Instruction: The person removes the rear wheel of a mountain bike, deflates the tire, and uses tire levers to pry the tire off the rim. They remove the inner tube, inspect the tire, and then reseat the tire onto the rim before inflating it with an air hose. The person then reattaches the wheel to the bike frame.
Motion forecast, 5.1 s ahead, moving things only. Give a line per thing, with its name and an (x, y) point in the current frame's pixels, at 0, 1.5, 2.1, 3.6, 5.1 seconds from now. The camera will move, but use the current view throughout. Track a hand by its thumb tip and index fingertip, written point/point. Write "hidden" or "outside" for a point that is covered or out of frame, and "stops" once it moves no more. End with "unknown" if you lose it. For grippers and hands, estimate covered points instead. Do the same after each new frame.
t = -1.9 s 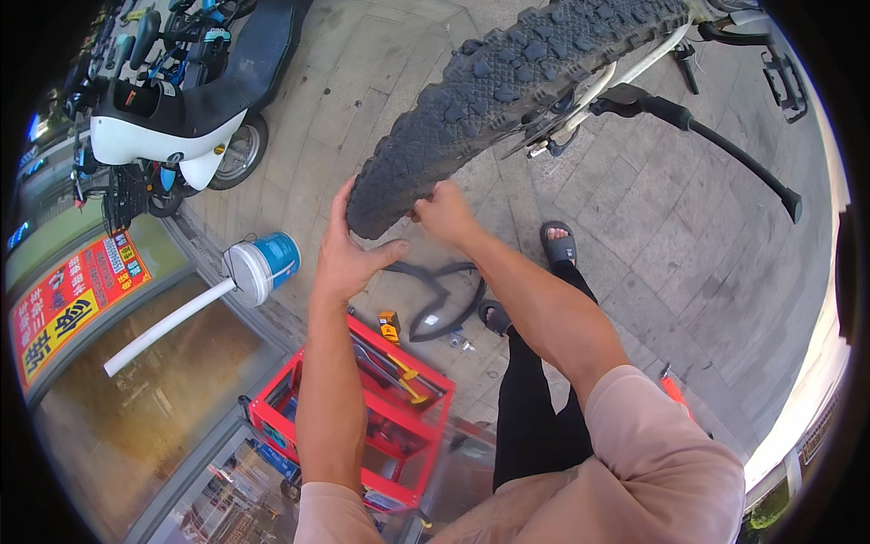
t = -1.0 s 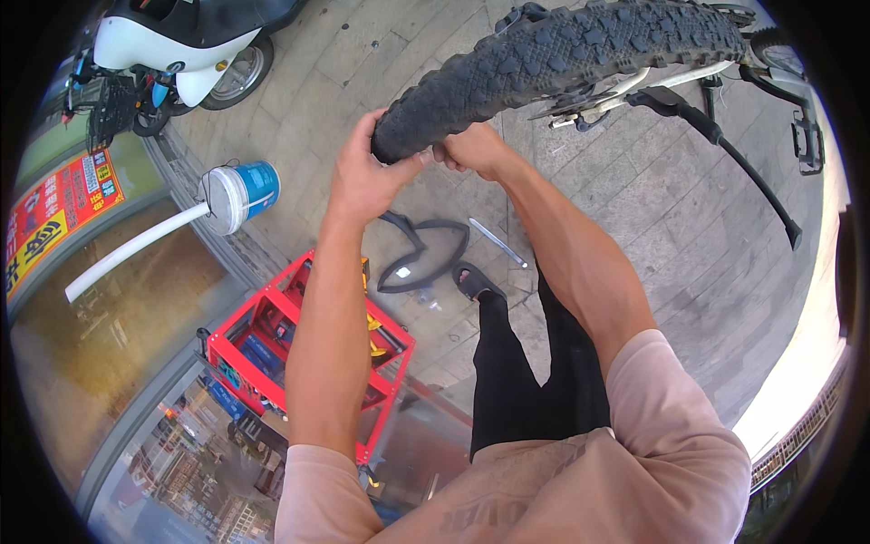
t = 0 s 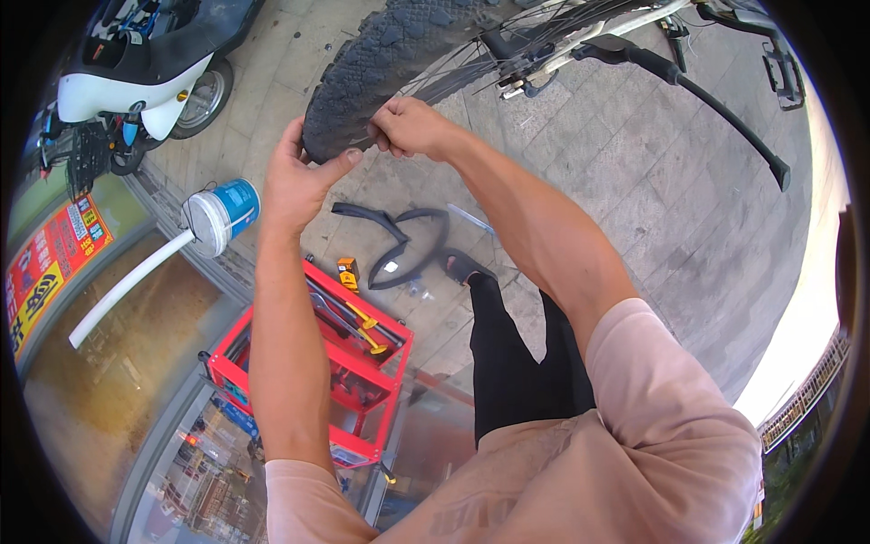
rear bicycle wheel with knobby tire: (455, 48) (483, 33) (488, 37) (508, 15) (512, 14)
left hand: (359, 153)/(332, 119) (344, 144)/(325, 110) (341, 151)/(325, 123) stops
right hand: (374, 118)/(375, 138) (355, 124)/(348, 129) (351, 131)/(344, 132) (349, 136)/(342, 138) (359, 136)/(353, 127)

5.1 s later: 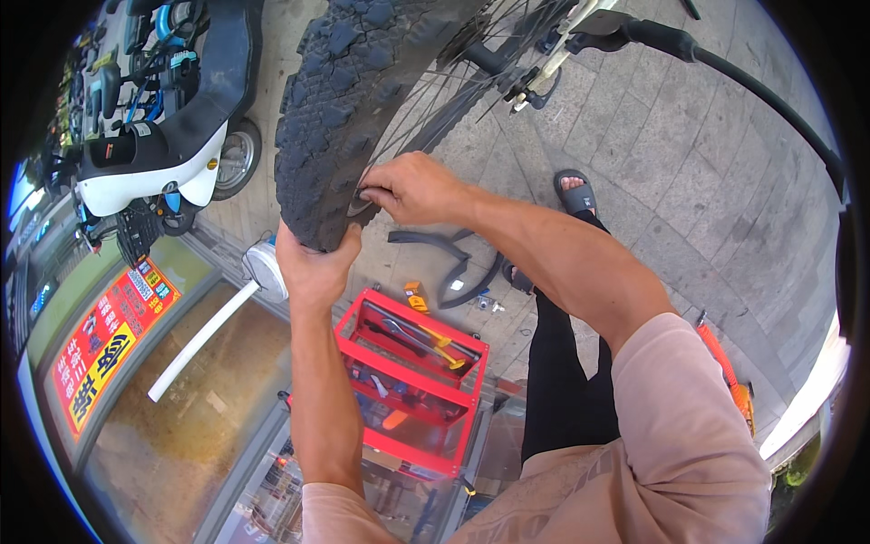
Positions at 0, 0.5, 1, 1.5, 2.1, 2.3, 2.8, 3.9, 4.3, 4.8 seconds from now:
rear bicycle wheel with knobby tire: (428, 68) (431, 79) (417, 78) (409, 89) (497, 69) (497, 69) (511, 36) (520, 2) (516, 33) (516, 87)
left hand: (353, 229)/(328, 193) (356, 225)/(337, 198) (354, 229)/(336, 202) (355, 229)/(332, 196) (344, 245)/(285, 218) (390, 300)/(365, 275) (372, 214)/(293, 173) (402, 155)/(339, 98) (401, 190)/(347, 130) (398, 253)/(348, 211)
right hand: (371, 198)/(363, 189) (371, 192)/(361, 187) (371, 197)/(363, 191) (370, 192)/(362, 188) (521, 264)/(520, 252) (609, 275)/(609, 266) (666, 323)/(665, 315) (664, 211)/(659, 211) (555, 154)/(552, 153) (602, 216)/(600, 221)

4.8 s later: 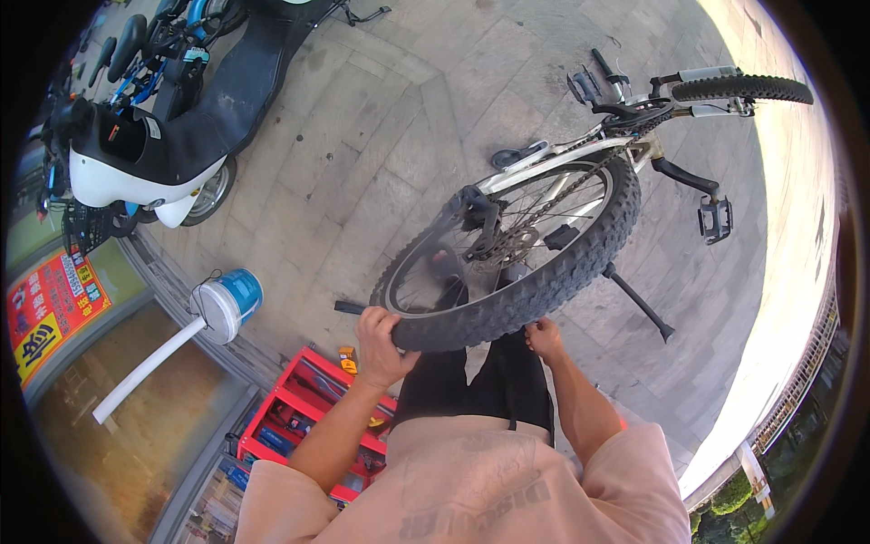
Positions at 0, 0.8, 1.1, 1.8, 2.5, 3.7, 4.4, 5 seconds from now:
rear bicycle wheel with knobby tire: (506, 248) (506, 253) (507, 247) (520, 264) (524, 253) (526, 227) (511, 244) (511, 244)
left hand: (414, 343)/(397, 315) (345, 338)/(345, 335) (310, 300)/(312, 297) (247, 246)/(250, 245) (295, 180)/(296, 178) (299, 113)/(299, 116) (315, 114)/(317, 115) (317, 168)/(319, 164)
right hand: (530, 324)/(528, 327) (544, 326)/(537, 322) (543, 354)/(529, 341) (380, 306)/(406, 317) (503, 305)/(568, 332) (584, 271)/(620, 287) (271, 326)/(278, 331) (274, 312)/(276, 312)

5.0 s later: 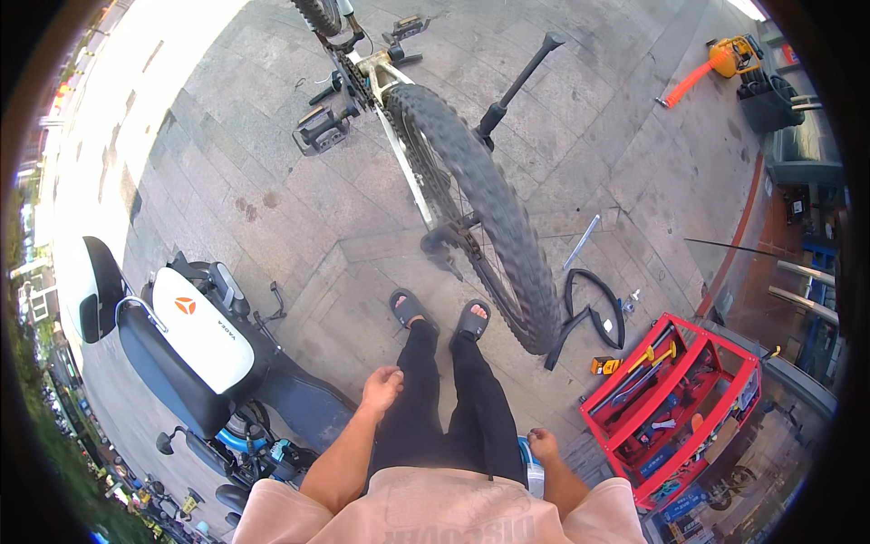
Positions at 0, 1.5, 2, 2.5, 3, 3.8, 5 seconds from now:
left hand: (399, 374)/(398, 370) (403, 373)/(401, 368) (404, 387)/(405, 385) (381, 376)/(384, 374) (377, 383)/(381, 382) (368, 373)/(372, 371) (357, 383)/(360, 384)
right hand: (529, 436)/(530, 433) (562, 403)/(560, 402) (584, 407)/(581, 407) (592, 412)/(591, 411) (582, 420)/(584, 420) (412, 359)/(406, 343) (396, 317)/(404, 311)

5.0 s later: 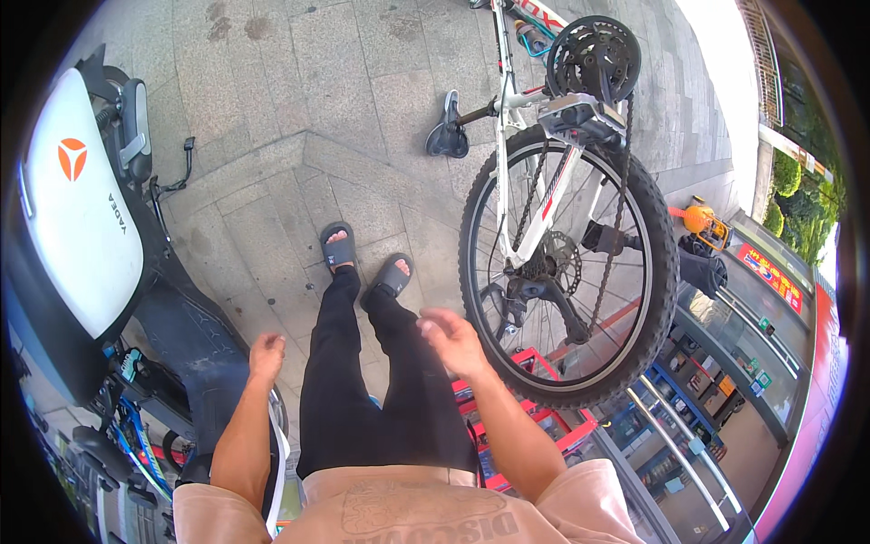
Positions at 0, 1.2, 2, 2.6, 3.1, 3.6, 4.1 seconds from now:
left hand: (282, 337)/(280, 335) (244, 86)/(240, 93) outside outside outside outside outside
right hand: (426, 322)/(424, 310) (603, 80)/(586, 88) outside/(486, 20) (438, 73)/(442, 88) outside outside outside/(462, 2)

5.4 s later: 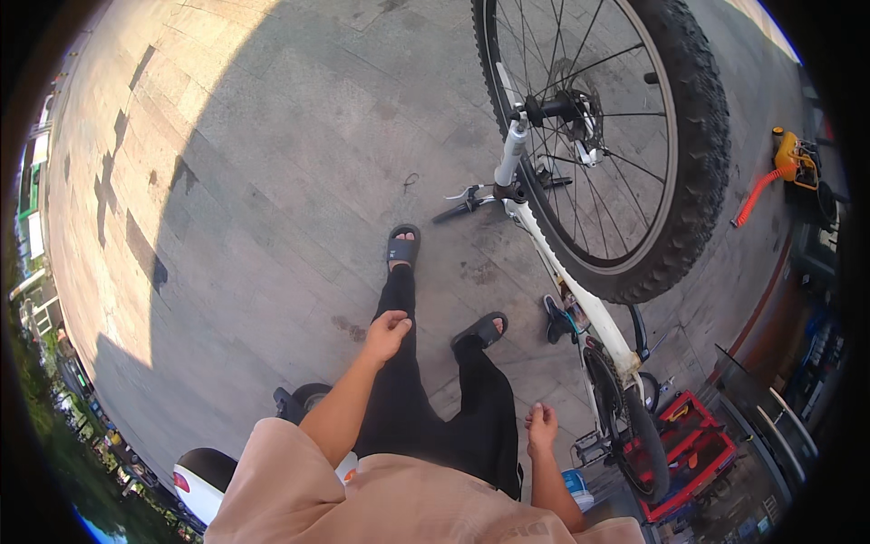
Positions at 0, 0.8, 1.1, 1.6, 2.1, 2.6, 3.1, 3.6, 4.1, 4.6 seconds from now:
white mountain bike: (623, 360) (623, 360) (623, 360) (623, 360) (623, 360) (623, 360) (623, 360) (604, 347) (545, 316) (530, 327)
rear bicycle wheel with knobby tire: (632, 428) (632, 428) (632, 428) (632, 428) (632, 428) (632, 428) (632, 428) (632, 428) (606, 424) (603, 429)
left hand: (404, 322)/(401, 317) (330, 325)/(332, 328) (331, 285)/(332, 287) (291, 207)/(292, 206) (297, 155)/(297, 152) (305, 147)/(305, 142) (398, 135)/(406, 130) (488, 167)/(491, 145) (469, 125)/(463, 120) (475, 125)/(470, 125)
right hand: (536, 402)/(535, 403) (460, 206)/(463, 224) (480, 209)/(490, 215) (487, 159)/(503, 165) (562, 183)/(563, 197) (566, 187)/(571, 201) (439, 187)/(446, 183) (501, 388)/(500, 392) (538, 357)/(544, 362) (538, 393)/(535, 393)

